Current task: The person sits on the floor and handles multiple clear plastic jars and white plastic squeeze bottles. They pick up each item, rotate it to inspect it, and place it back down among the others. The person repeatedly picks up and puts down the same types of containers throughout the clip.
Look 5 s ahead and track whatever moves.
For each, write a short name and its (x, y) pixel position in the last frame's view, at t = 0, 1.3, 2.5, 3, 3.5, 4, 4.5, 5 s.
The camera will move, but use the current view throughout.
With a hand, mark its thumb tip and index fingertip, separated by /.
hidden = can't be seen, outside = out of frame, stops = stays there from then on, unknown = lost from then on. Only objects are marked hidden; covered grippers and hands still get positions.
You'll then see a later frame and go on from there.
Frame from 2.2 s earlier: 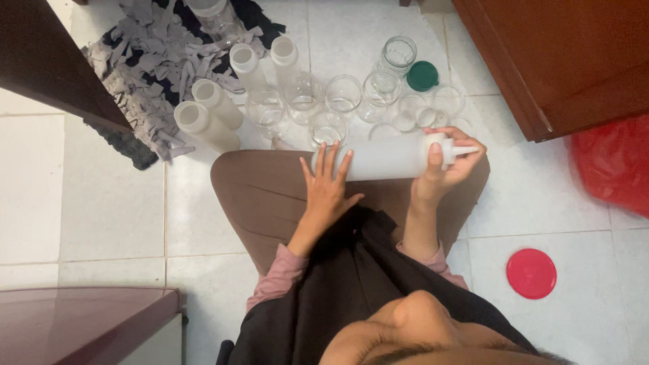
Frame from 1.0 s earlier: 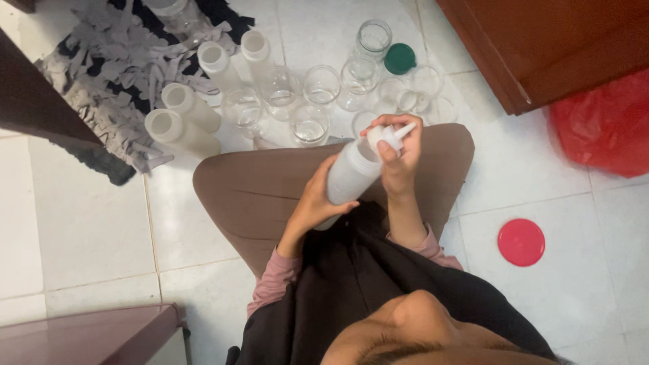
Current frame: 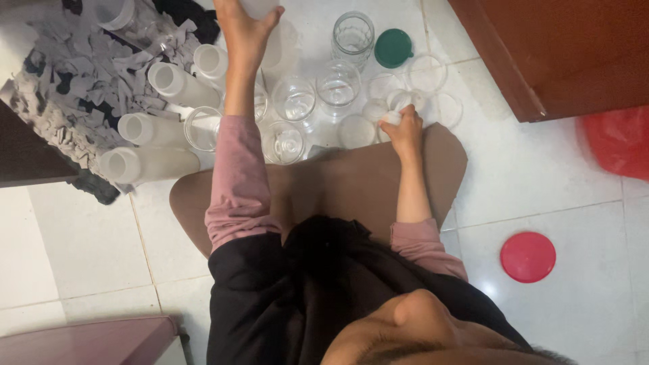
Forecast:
tall white squeeze bottle: (270, 30) (258, 63) stops
clear plastic jar: (134, 20) (134, 20) hidden hidden hidden (297, 154) (290, 180) (294, 180)
translucent jar lid: (110, 10) hidden hidden hidden hidden (323, 148) (319, 186) (316, 183)
left hand: (282, 9)/outside (265, 83)/(220, 43) (200, 148)/(181, 137) (204, 147)/(185, 137) (207, 161)/(189, 137) (264, 203)/(229, 152) (234, 218)/(235, 170) (243, 210)/(237, 173)

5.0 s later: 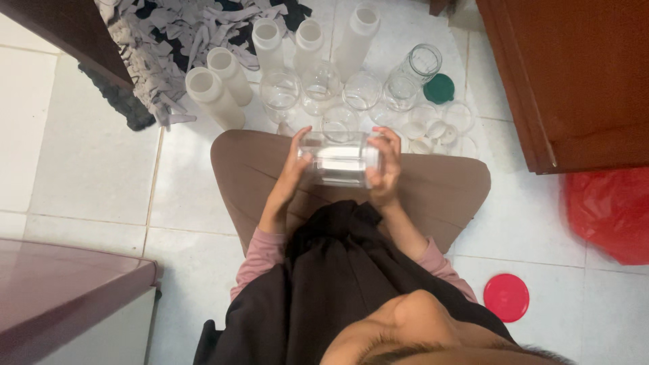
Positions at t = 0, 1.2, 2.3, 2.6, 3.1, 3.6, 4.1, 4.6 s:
clear plastic jar: (338, 160) (351, 168) (364, 170) (361, 172) (370, 168) (370, 171) (372, 169) (379, 172)
translucent jar lid: (373, 161) (390, 176) (406, 172) (404, 177) (413, 174) (405, 170) (413, 164) (452, 149)
left hand: (315, 157)/(312, 126) (324, 166)/(323, 132) (347, 207)/(331, 148) (338, 194)/(330, 138) (351, 197)/(350, 148) (366, 213)/(343, 146) (370, 211)/(344, 148) (371, 206)/(353, 154)
right hand: (370, 167)/(370, 139) (374, 196)/(393, 156) (411, 176)/(407, 144) (392, 196)/(404, 156) (404, 183)/(410, 145) (405, 181)/(407, 139) (403, 182)/(404, 139) (456, 156)/(457, 127)

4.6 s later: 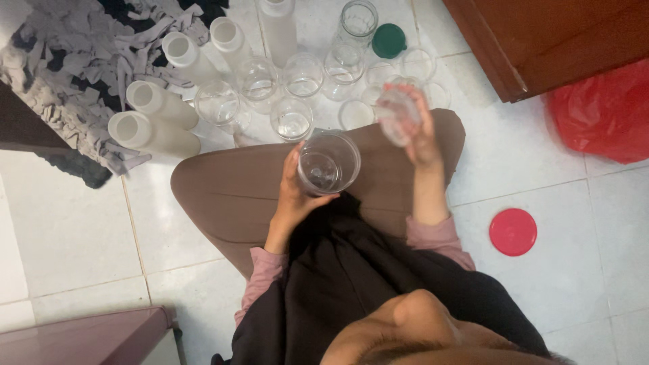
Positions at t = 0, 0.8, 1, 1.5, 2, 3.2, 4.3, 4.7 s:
tall white squeeze bottle: (279, 28) (279, 28) (279, 28) (279, 28) (279, 28) (279, 28) (223, 7) (234, 3)
clear plastic jar: (327, 164) (314, 151) (318, 151) (326, 141) (359, 48) (333, 34) (329, 39) (329, 39)
translucent jar lid: (399, 118) (431, 98) (433, 98) (452, 114) stops
left hand: (336, 196)/(296, 153) (339, 179)/(291, 138) (340, 180)/(292, 137) (328, 183)/(289, 140) (294, 172)/(253, 143) (258, 161)/(250, 147) stops
right hand: (406, 123)/(402, 88) (439, 79)/(436, 78) (437, 84)/(445, 75) (370, 129)/(371, 85) (355, 96)/(374, 16) (320, 53)/outside (230, 22)/outside (236, 9)/outside

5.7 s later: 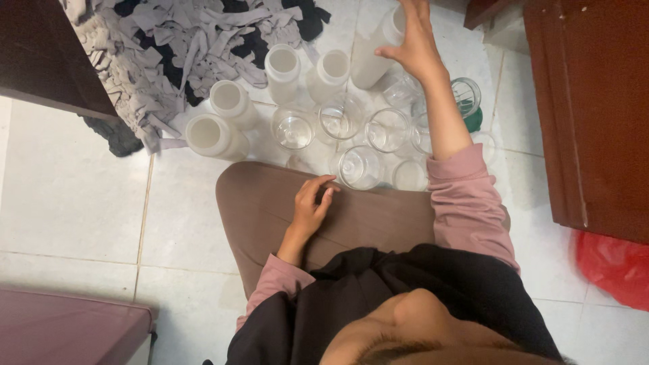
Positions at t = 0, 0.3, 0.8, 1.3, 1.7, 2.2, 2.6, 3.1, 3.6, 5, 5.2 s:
tall white squeeze bottle: (378, 51) (381, 53) (368, 65) stops
clear plastic jar: (359, 167) (359, 167) (359, 167) (359, 167) (359, 167) (366, 177) (360, 182) (364, 183) (363, 185) (362, 224) (353, 240)
translucent jar lid: hidden hidden (459, 155) (459, 155) (459, 155) (459, 155) (459, 155) (463, 149) (463, 154) (384, 215) (381, 246)
left hand: (331, 189)/(332, 176) (330, 186)/(332, 175) (324, 183)/(320, 171) (377, 200)/(339, 163) (383, 213)/(351, 164) (382, 210)/(356, 162) (382, 209)/(357, 163) (385, 208)/(359, 163) (382, 211)/(359, 167) (339, 223)/(357, 182) (347, 219)/(366, 194)
right hand: (378, 53)/outside (393, 62)/(426, 2) (494, 179)/(512, 164) (482, 192)/(495, 182) (481, 161)/(491, 149) (473, 141)/(484, 131) (470, 139)/(478, 133) (460, 148)/(461, 135) (457, 150)/(460, 144) (384, 232)/(389, 204) (385, 275)/(367, 230)

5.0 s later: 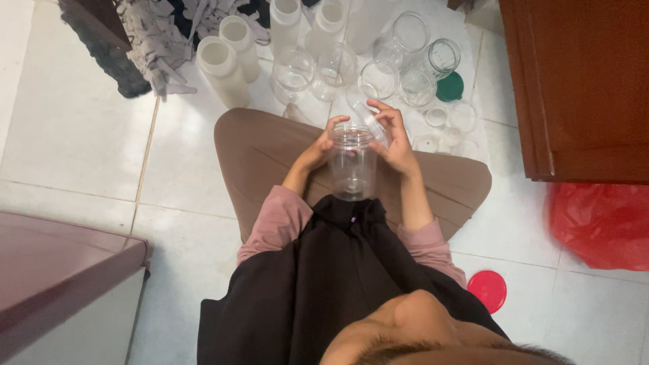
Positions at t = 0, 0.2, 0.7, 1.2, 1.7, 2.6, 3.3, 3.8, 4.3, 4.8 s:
clear plastic jar: (353, 162) (344, 183) (338, 185) (339, 182) (364, 133) (359, 133) (360, 136) (359, 136) (362, 139) (363, 140)
translucent jar lid: (370, 122) (367, 150) (368, 161) (375, 166) (399, 144) (390, 138) (391, 142) (390, 140) (392, 148) (393, 148)
left hand: (331, 143)/(349, 117) (339, 149)/(358, 137) (346, 144)/(363, 139) (339, 134)/(357, 129) (334, 133)/(334, 99) (330, 122)/(335, 102) (336, 125)/(340, 104) (331, 120)/(337, 106) (333, 122)/(342, 108) (331, 119)/(345, 111)
right hand: (371, 142)/(376, 117) (370, 182)/(355, 139) (366, 190)/(353, 144) (371, 180)/(366, 135) (380, 153)/(405, 113) (370, 152)/(387, 123) (377, 153)/(386, 120) (372, 144)/(393, 109) (382, 173)/(385, 136) (382, 172)/(385, 136)

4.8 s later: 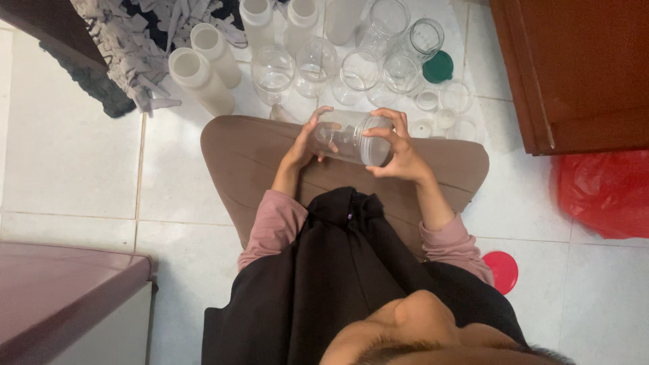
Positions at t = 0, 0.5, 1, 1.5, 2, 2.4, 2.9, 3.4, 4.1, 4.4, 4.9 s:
clear plastic jar: (346, 137) (342, 127) (343, 129) (345, 130) (342, 127) (342, 130) (340, 127) (340, 125) (337, 128) (342, 132) (347, 137)
translucent jar lid: (377, 142) (376, 131) (376, 133) (377, 133) (374, 129) (375, 133) (373, 129) (373, 127) (370, 130) (375, 136) (381, 137)
left hand: (312, 118)/(327, 107) (307, 122)/(312, 94) (312, 127)/(316, 95) (309, 117)/(321, 100) (312, 129)/(311, 94) (313, 130)/(313, 95) (312, 134)/(310, 96) (312, 132)/(309, 97) (307, 132)/(307, 94) (309, 129)/(314, 98) (336, 155)/(323, 112)
right hand: (369, 167)/(368, 130) (370, 159)/(374, 115) (367, 148)/(377, 107) (366, 159)/(369, 116) (373, 161)/(379, 109) (374, 143)/(381, 104) (373, 134)/(376, 103) (370, 145)/(381, 102) (363, 153)/(377, 107) (359, 163)/(372, 116) (384, 124)/(375, 107)

